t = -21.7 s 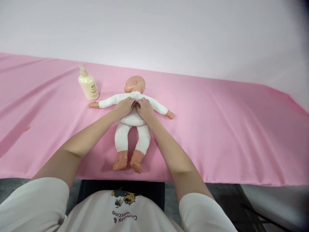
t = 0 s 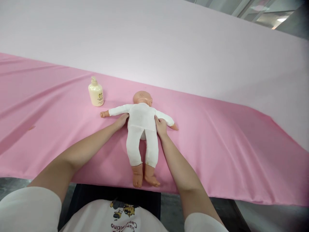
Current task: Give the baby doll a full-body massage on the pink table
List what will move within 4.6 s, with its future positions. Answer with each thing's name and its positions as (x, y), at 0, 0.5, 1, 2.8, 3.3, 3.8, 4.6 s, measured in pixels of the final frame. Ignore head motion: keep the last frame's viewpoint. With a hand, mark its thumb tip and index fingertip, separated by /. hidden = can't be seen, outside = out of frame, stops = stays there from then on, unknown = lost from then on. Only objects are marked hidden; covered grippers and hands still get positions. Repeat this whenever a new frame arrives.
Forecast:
baby doll in white outfit: (142, 126) (139, 125) (138, 124) stops
right hand: (154, 115)/(157, 124) (152, 117)/(155, 126) (153, 118)/(157, 126) (79, 76)/(91, 68) (133, 84)/(138, 81) (147, 94)/(144, 93) (145, 95)/(145, 92)

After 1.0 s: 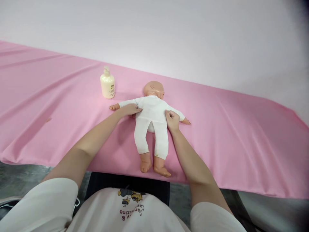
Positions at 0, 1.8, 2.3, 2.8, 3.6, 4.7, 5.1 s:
left hand: (142, 111)/(137, 114) (101, 67)/(115, 64) (142, 79)/(152, 79) (163, 88)/(162, 85) (148, 86)/(145, 82) (149, 86)/(147, 80) (149, 86)/(148, 81)
right hand: (166, 110)/(171, 118) (90, 65)/(101, 55) (147, 73)/(152, 70) (160, 84)/(156, 83) (158, 85)/(157, 83) (154, 86)/(156, 81) (153, 86)/(152, 80)

